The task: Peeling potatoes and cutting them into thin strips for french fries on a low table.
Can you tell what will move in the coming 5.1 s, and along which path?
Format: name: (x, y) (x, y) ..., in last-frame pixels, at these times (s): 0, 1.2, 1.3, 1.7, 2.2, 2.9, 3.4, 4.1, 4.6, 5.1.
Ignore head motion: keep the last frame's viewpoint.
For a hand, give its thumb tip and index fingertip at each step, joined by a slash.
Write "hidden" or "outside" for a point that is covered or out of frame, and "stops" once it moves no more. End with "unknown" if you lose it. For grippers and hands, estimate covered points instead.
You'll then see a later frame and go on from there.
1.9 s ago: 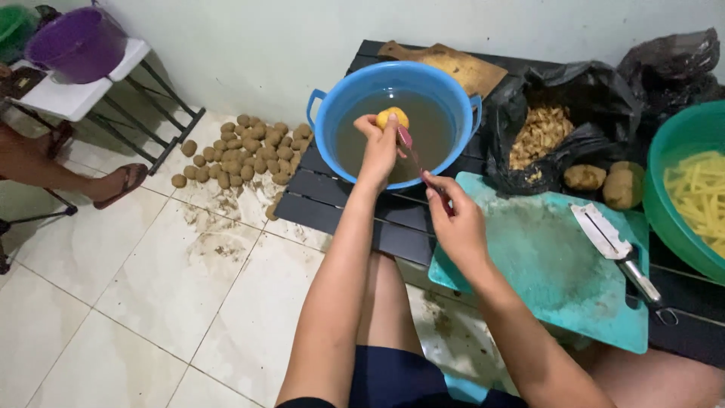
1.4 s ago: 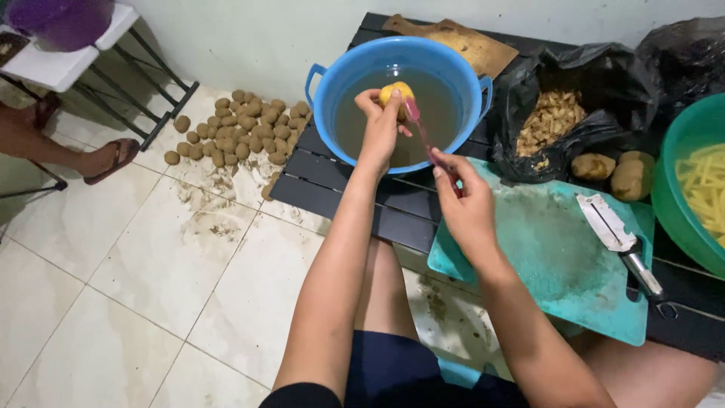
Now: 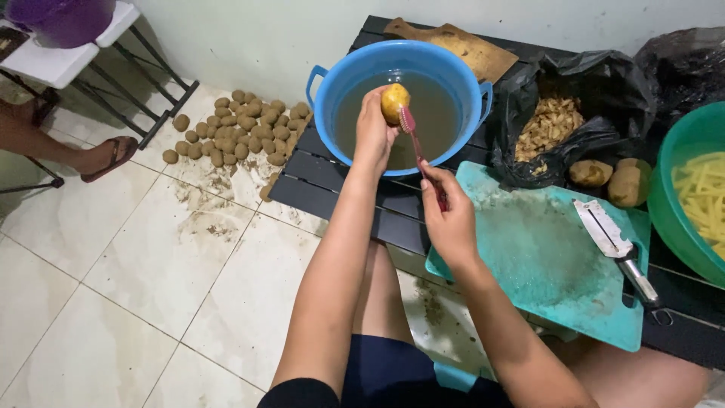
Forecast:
yellow potato: (394, 103) (401, 110) (403, 109) (407, 105) (414, 108) (407, 108) (397, 98) (399, 140) (394, 84) (398, 105)
pink toothbrush: (421, 158) (424, 150) (424, 140) (424, 137) (436, 128) (424, 128) (424, 158) (453, 146) (456, 146) (453, 138)
left hand: (374, 91)/(388, 84) (381, 87)/(399, 89) (386, 88)/(401, 93) (394, 91)/(401, 95) (408, 96)/(413, 90) (400, 94)/(407, 91) (385, 89)/(393, 88) (396, 151)/(403, 130) (397, 100)/(393, 69) (393, 98)/(397, 89)
right hand: (425, 183)/(421, 169) (426, 176)/(424, 160) (426, 165)/(424, 150) (426, 164)/(425, 149) (436, 158)/(436, 143) (427, 149)/(425, 135) (428, 183)/(426, 167) (459, 170)/(455, 151) (457, 173)/(455, 156) (457, 163)/(454, 146)

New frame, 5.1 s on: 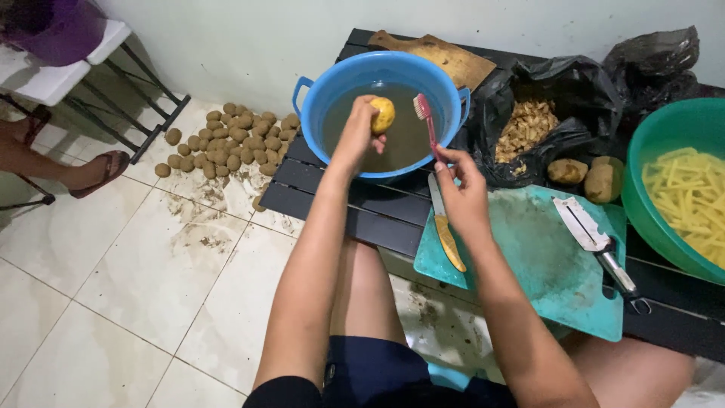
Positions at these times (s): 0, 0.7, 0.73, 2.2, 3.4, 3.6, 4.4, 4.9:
pink toothbrush: (434, 143) (410, 151) (410, 155) (409, 153) (416, 159) stops
left hand: (377, 107)/(380, 98) (379, 113)/(384, 105) (376, 112)/(380, 105) (386, 118)/(396, 110) (374, 113)/(389, 106) stops
right hand: (438, 166)/(435, 150) (413, 174)/(410, 161) (412, 178)/(410, 165) (412, 175)/(410, 161) (418, 182)/(415, 169) stops

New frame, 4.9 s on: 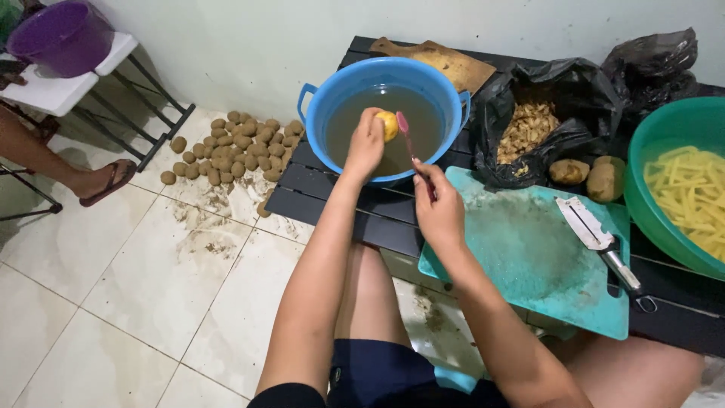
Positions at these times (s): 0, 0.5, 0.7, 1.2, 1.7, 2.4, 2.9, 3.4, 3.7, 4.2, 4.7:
yellow potato: (386, 125) (381, 122) (384, 125) (388, 127) (394, 124) (396, 126) (394, 126) (391, 121) (398, 126) (400, 131) (394, 128)
pink toothbrush: (415, 159) (417, 166) (423, 160) (420, 163) (431, 156) (427, 153) (423, 159) (424, 156) (418, 160) (432, 152) (425, 157)
left hand: (377, 120)/(386, 114) (366, 113)/(378, 109) (371, 115)/(385, 110) (378, 121)/(392, 114) (395, 129)/(395, 107) (401, 128)/(397, 112) (404, 132)/(399, 114) (403, 131)/(388, 110) (409, 142)/(398, 114) (412, 148)/(398, 120) (411, 142)/(396, 113)
right hand: (418, 181)/(415, 168) (422, 186)/(417, 172) (426, 183)/(422, 167) (425, 184)/(421, 171) (435, 180)/(430, 164) (432, 177)/(428, 163) (428, 182)/(423, 170) (429, 180)/(425, 166) (427, 181)/(422, 168) (438, 177)/(432, 163) (432, 178)/(427, 163)

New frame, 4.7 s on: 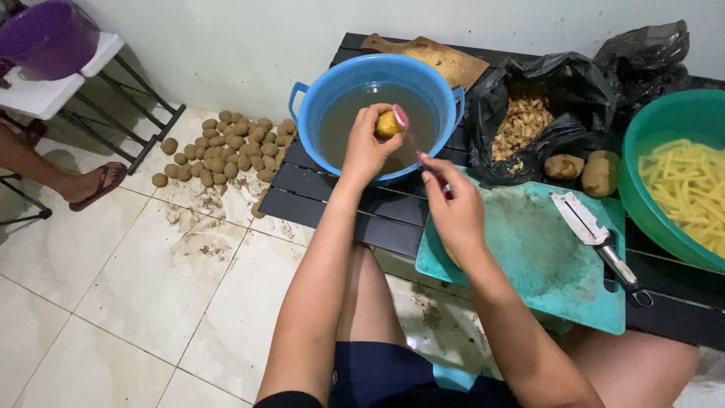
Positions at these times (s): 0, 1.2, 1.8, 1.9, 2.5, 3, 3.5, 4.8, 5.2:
yellow potato: (389, 124) (392, 130) (392, 131) (392, 132) (392, 133) (389, 126) (393, 152) (383, 135) (378, 133)
pink toothbrush: (420, 153) (423, 149) (421, 150) (422, 152) (424, 157) (436, 147) (415, 142) (440, 156) (444, 162)
left hand: (406, 137)/(390, 108) (403, 152)/(393, 120) (404, 149)/(393, 120) (405, 150)/(393, 120) (403, 151)/(391, 124) (405, 141)/(384, 118) (390, 155)/(381, 142) (382, 131)/(377, 132) (374, 128)/(376, 125)
right hand: (428, 175)/(423, 160) (429, 174)/(424, 161) (431, 173)/(423, 161) (433, 175)/(424, 162) (429, 180)/(422, 167) (445, 168)/(442, 152) (428, 151)/(421, 144) (453, 184)/(442, 164) (456, 191)/(445, 171)

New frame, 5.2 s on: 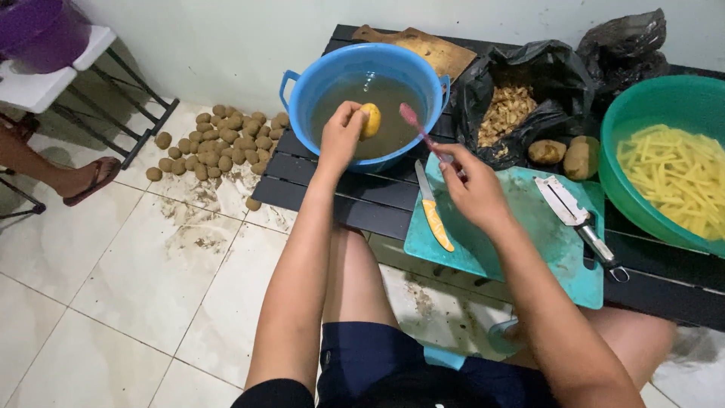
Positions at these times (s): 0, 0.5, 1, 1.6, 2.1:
pink toothbrush: (432, 144) (435, 149) (441, 147) (446, 146) (453, 153)
right hand: (443, 172)/(433, 154) (450, 169)/(439, 153) (458, 166)/(451, 150) (457, 167)/(455, 149) (535, 208)/(545, 186)

